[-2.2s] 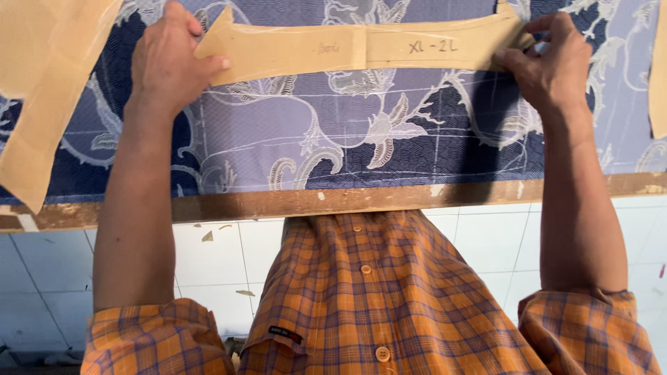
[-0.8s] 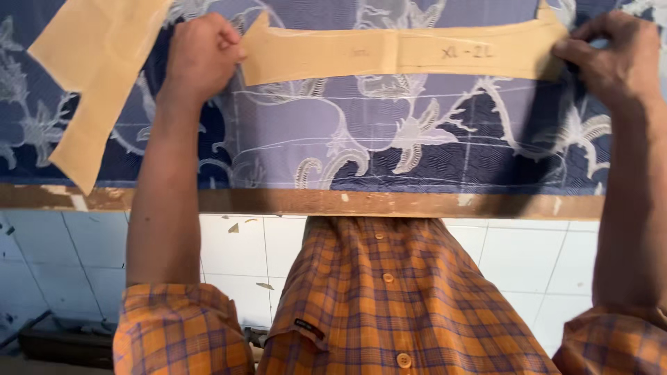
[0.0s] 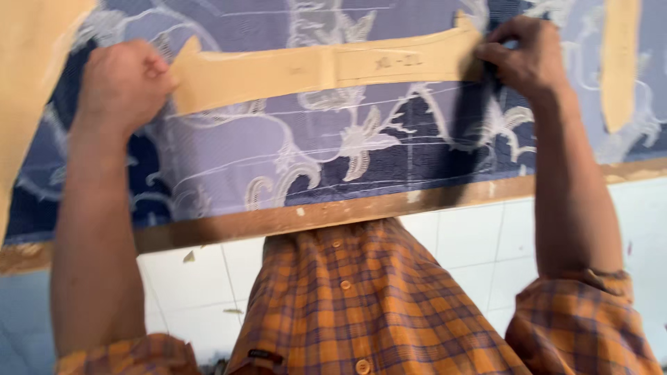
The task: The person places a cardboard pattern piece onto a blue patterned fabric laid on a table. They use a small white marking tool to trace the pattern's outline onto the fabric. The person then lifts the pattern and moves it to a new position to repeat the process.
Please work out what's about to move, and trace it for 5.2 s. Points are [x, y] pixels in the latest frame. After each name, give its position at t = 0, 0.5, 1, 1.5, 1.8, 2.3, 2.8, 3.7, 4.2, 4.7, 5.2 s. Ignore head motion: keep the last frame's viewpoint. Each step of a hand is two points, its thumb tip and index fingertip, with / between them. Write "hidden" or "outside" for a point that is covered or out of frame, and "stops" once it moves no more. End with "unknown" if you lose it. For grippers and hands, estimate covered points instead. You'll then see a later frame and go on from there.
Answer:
cardboard collar-stand pattern marked XL-2L: [328, 67] [327, 68] [329, 70] [265, 87] [283, 92] [231, 117] [257, 98] [231, 86] [263, 61] [305, 61] [323, 52]
small white tailor's chalk: hidden hidden hidden [250, 65] [124, 91] [143, 70] [161, 50] [181, 31] hidden hidden hidden
left hand: [174, 76]/[162, 70] [168, 88]/[154, 84] [225, 102]/[209, 82] [232, 109]/[198, 85] [228, 118]/[198, 99] [219, 111]/[188, 94] [222, 110]/[186, 91] [226, 99]/[160, 63] [229, 103]/[159, 59] [240, 93]/[176, 57] [389, 114]/[377, 57]
right hand: [485, 52]/[493, 45] [487, 49]/[496, 42] [542, 24]/outside [254, 63]/[254, 57] [137, 89]/[119, 81] [144, 108]/[120, 103] [178, 51]/[157, 45] [182, 28]/[181, 23] [195, 67]/[172, 51] [346, 60]/[328, 38] [414, 46]/[405, 22]

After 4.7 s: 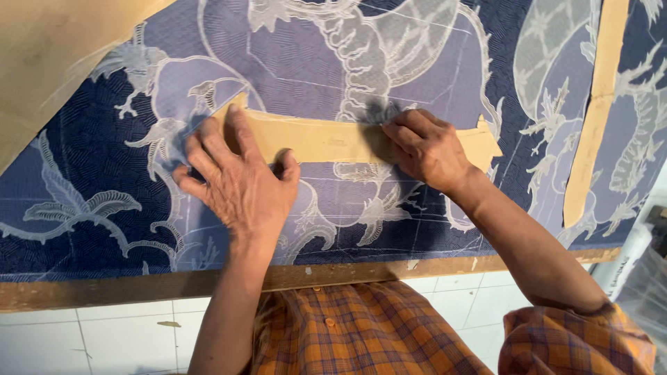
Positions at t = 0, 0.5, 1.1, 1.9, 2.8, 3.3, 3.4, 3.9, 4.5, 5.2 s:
cardboard collar-stand pattern marked XL-2L: [363, 142] [370, 131] [395, 133] [398, 132] [401, 126] [405, 120] [405, 118] [399, 120] [388, 123] [398, 141]
small white tailor's chalk: hidden hidden [517, 117] [535, 111] hidden hidden hidden [514, 147] [557, 205] hidden
left hand: [289, 157]/[236, 118] [417, 191]/[416, 144] [430, 191]/[432, 142] [475, 168]/[474, 131] [491, 145]/[501, 118] [492, 146]/[501, 116] [491, 145]/[500, 116] [489, 151]/[496, 115] [490, 154]/[497, 118] [326, 104]/[279, 150]
right hand: [393, 144]/[385, 126] [447, 140]/[445, 121] [524, 119]/[525, 114] [545, 112]/[543, 108] [510, 145]/[520, 130] [519, 151]/[524, 142] [514, 150]/[519, 141] [517, 149]/[524, 147] [540, 189]/[542, 184] [298, 170]/[287, 156]

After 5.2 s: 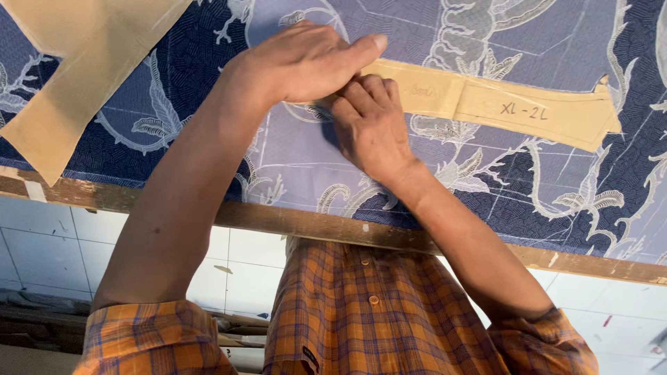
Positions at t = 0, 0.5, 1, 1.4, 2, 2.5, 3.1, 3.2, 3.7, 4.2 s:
cardboard collar-stand pattern marked XL-2L: [455, 97] [446, 101] [455, 101] [461, 93] [455, 100] [496, 110] [484, 106] [482, 106] [471, 112] [484, 120]
small white tailor's chalk: hidden hidden hidden hidden hidden [440, 120] [330, 103] [314, 101] [384, 144] [460, 191]
left hand: [377, 43]/[323, 94] [362, 60]/[331, 85] [392, 97]/[392, 100] [429, 105]/[471, 92] [422, 109]/[457, 100] [432, 177]/[427, 119] [423, 172]/[424, 120] [427, 177]/[427, 127] [422, 161]/[422, 117] [454, 101]/[462, 86]
right hand: [340, 119]/[329, 101] [318, 122]/[308, 111] [478, 132]/[473, 121] [473, 134]/[470, 116] [620, 168]/[618, 161] [458, 126]/[458, 115] [322, 103]/[322, 100] [321, 104]/[322, 99] [298, 95]/[285, 78] [466, 196]/[469, 198]

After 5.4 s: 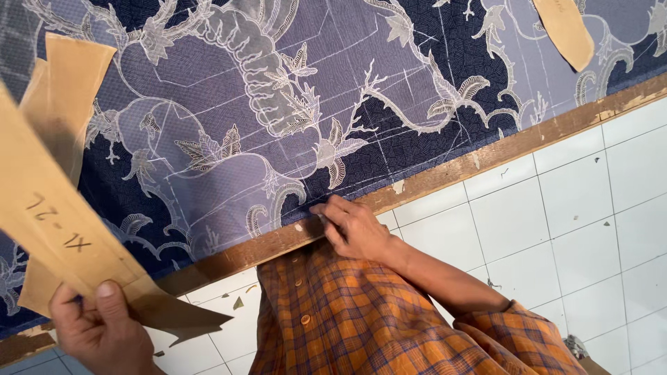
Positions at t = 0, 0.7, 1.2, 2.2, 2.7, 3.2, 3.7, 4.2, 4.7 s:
cardboard collar-stand pattern marked XL-2L: [42, 214] outside [81, 147] outside outside outside stops
long cardboard collar pattern with flared ends: [60, 130] [60, 130] [60, 130] outside outside outside outside hidden hidden
rectangular cardboard cuff pattern with clipped corners: [31, 94] [31, 94] [31, 94] [31, 94] [234, 72] [276, 40] [159, 76] [102, 76] [135, 68]
left hand: [106, 283]/[85, 272] [32, 313]/[33, 305] [61, 210]/[52, 194] outside outside [122, 152]/[110, 136] [142, 126]/[149, 129] [64, 117]/[28, 112] [67, 115]/[37, 110]
right hand: [329, 223]/[315, 211] [331, 227]/[334, 223] [301, 227]/[290, 225] [197, 126]/[191, 116] [283, 12]/outside [328, 4]/outside [279, 31]/[286, 31] [212, 58]/[225, 57] [280, 155]/[270, 141]

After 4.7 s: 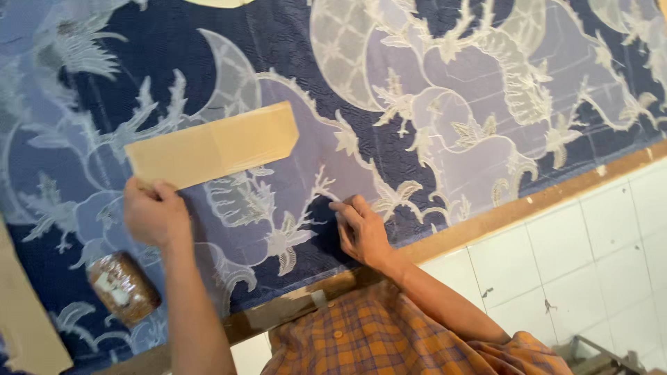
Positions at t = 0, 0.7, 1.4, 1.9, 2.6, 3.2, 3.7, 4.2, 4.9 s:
rectangular cardboard cuff pattern with clipped corners: [214, 147] [118, 161] [145, 168] [281, 167] [202, 231] [177, 250] [291, 182] [301, 160] [264, 154]
left hand: [157, 186]/[135, 184] [84, 197]/[80, 202] [96, 194]/[77, 189] [189, 170]/[173, 159] [127, 210]/[113, 190] [109, 224]/[98, 202] [205, 167]/[180, 139] [257, 177]/[230, 156] [230, 171]/[219, 168]
right hand: [339, 216]/[332, 204] [351, 229]/[349, 211] [364, 203]/[354, 190] [351, 169]/[344, 161] [424, 107]/[421, 89] [405, 102]/[408, 70] [423, 95]/[417, 77] [225, 110]/[219, 103] [340, 103]/[335, 101]

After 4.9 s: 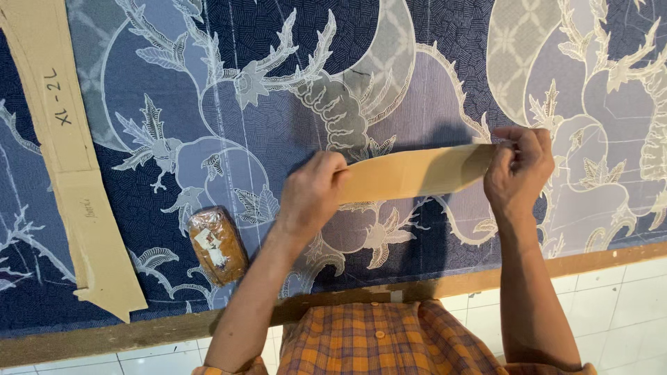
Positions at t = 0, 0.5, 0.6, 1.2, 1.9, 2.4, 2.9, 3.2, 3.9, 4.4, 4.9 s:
rectangular cardboard cuff pattern with clipped corners: [415, 173] [354, 119] [351, 122] [337, 118] [334, 120] [340, 116] [384, 125] [394, 126] [388, 95] [420, 84] [422, 93]
left hand: [347, 168]/[338, 162] [294, 116]/[276, 95] [313, 140]/[294, 115] [319, 156]/[286, 119] [318, 158]/[287, 120] [333, 159]/[310, 131] [354, 160]/[333, 125] [347, 159]/[337, 128] [301, 108]/[288, 99] [313, 95]/[301, 93] [338, 110]/[319, 98]
right hand: [501, 135]/[491, 130] [438, 114]/[447, 116] [435, 109]/[442, 111] [421, 105]/[432, 108] [414, 113]/[429, 115] [418, 107]/[430, 107] [421, 147]/[434, 122] [419, 124]/[431, 97] [452, 102]/[452, 97] [501, 86]/[491, 83] [479, 108]/[482, 111]

